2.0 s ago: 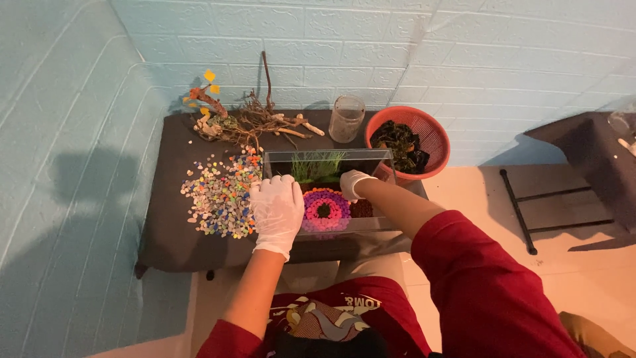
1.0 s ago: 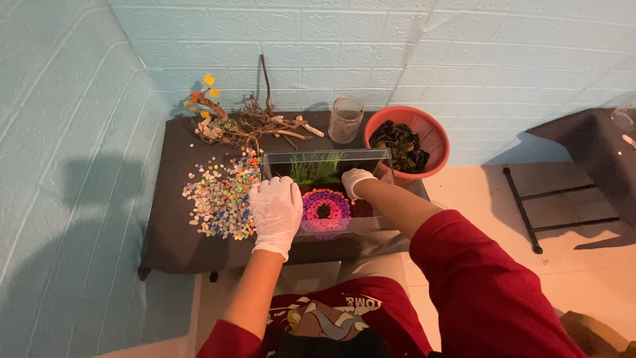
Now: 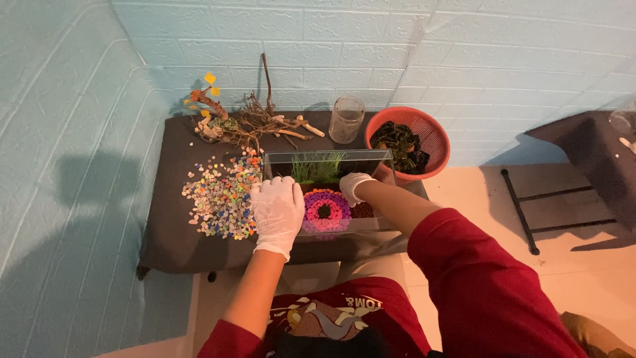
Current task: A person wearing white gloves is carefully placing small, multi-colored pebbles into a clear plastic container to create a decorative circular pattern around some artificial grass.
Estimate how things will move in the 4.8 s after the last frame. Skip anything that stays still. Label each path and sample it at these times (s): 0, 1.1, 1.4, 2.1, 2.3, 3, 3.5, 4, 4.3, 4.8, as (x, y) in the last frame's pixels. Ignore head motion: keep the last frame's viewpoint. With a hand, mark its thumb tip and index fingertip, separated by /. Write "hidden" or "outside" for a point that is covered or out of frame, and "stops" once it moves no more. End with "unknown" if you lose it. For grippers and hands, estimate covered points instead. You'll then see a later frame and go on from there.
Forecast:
small orange pebble: hidden hidden hidden hidden hidden hidden hidden (240, 172) (275, 181) (298, 192)
left hand: (296, 183)/(291, 191) (295, 185)/(291, 191) (295, 187)/(290, 193) (223, 192)/(225, 190) (238, 188)/(238, 181) (246, 189)/(243, 183) (244, 188)/(242, 186) (238, 178)/(239, 172) (274, 186)/(273, 177) (290, 190)/(288, 182)
right hand: (353, 202)/(354, 199) (352, 195)/(354, 200) (351, 193)/(351, 198) (340, 199)/(343, 199) (339, 199)/(343, 198) (342, 196)/(344, 197) (341, 196)/(345, 199) (342, 197)/(347, 198) (327, 188)/(325, 187) (306, 194)/(299, 187)

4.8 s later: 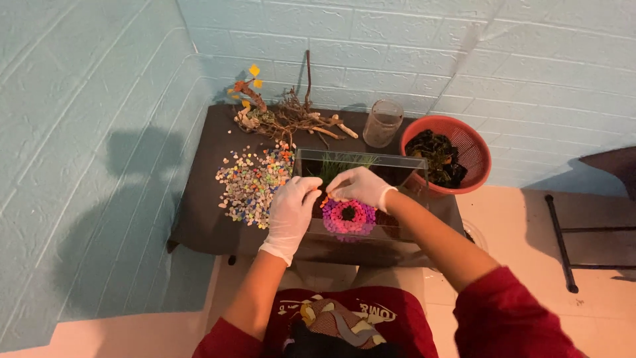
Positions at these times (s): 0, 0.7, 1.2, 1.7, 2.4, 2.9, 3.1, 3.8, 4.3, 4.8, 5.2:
small orange pebble: (327, 194) (323, 201) stops
small orange pebble: hidden hidden hidden (307, 186) (321, 188) (319, 191) (319, 194) (320, 203) (320, 209) stops
left hand: (320, 191)/(319, 183) (311, 188)/(311, 182) (311, 189)/(310, 181) (308, 188)/(308, 176) (318, 190)/(319, 175) (288, 188)/(285, 158) (287, 194)/(274, 164) (285, 192)/(279, 166) (257, 190)/(260, 183) (278, 176)/(281, 183) (275, 178)/(279, 186)
right hand: (335, 197)/(329, 189) (318, 214)/(319, 212) (325, 200)/(327, 202) unknown

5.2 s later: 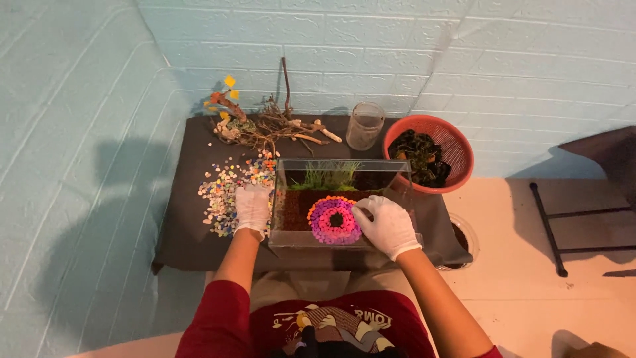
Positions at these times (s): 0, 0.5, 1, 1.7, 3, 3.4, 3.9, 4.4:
small orange pebble: hidden hidden (321, 205) hidden hidden (360, 213) stops
left hand: (259, 191)/(263, 199) (260, 189)/(263, 191) (322, 209)/(318, 197) (318, 205)/(318, 193) (315, 205)/(316, 195) (315, 208)/(316, 199) (313, 207)/(319, 206) (203, 194)/(209, 193)
right hand: (354, 210)/(357, 210) (355, 210)/(358, 209) (326, 211)/(320, 198) (370, 209)/(372, 210) (372, 213)/(374, 213) (360, 203)/(362, 204) (360, 217)/(362, 219) (359, 217)/(362, 217)

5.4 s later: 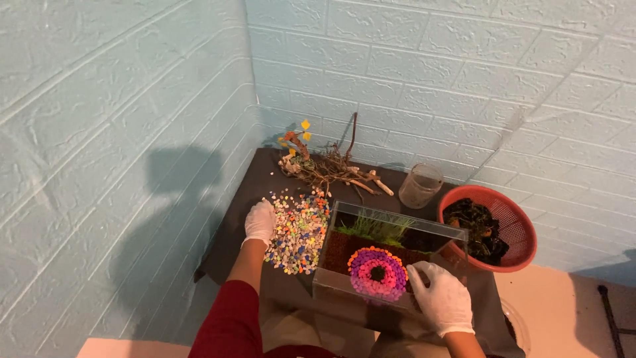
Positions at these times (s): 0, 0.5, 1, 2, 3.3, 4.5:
left hand: (272, 210)/(268, 211) (273, 209)/(272, 215) (269, 210)/(272, 214) (274, 221)/(271, 218) (343, 234)/(343, 233) (342, 237)/(339, 238)
right hand: (408, 269)/(412, 271) (408, 268)/(411, 271) (408, 269)/(411, 270) (407, 267)/(412, 269) (354, 258)/(350, 254) (339, 266)/(343, 263)

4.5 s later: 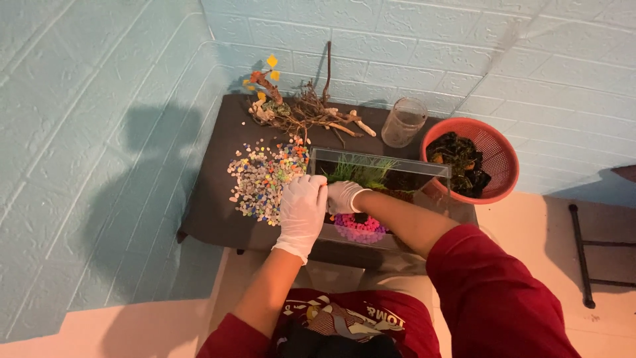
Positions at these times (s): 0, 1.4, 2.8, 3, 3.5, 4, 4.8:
small orange pebble: hidden (339, 188) hidden hidden (335, 218) stops
left hand: (326, 183)/(323, 185) (337, 193)/(333, 186) (321, 182)/(327, 182) (321, 181)/(328, 182) (279, 171)/(284, 166) (270, 182)/(267, 179) (275, 187)/(271, 185)
right hand: (327, 211)/(331, 208) (338, 182)/(332, 182) (330, 216)/(335, 214) (331, 214)/(336, 212) (344, 199)/(347, 200) (394, 208)/(397, 204) (394, 207)/(396, 204)

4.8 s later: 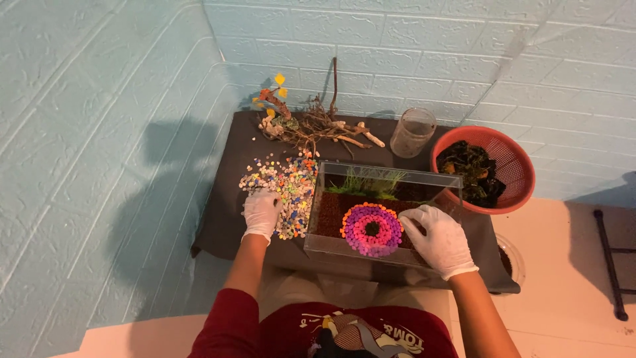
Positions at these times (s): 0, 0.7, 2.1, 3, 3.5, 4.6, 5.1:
small orange pebble: hidden (321, 195) hidden hidden hidden hidden (398, 231)
small orange pebble: hidden hidden (358, 205) (364, 213) hidden (400, 236) (400, 236)
left hand: (283, 201)/(279, 200) (319, 197)/(321, 190) (358, 211)/(354, 206) (363, 219)/(359, 212) (362, 218)/(358, 213) (361, 213)/(357, 211) (266, 195)/(268, 194)
right hand: (401, 221)/(403, 218) (372, 213)/(367, 202) (409, 233)/(409, 228) (367, 215)/(363, 216) (413, 231)/(413, 230) (403, 228)/(408, 226) (397, 226)/(399, 222)

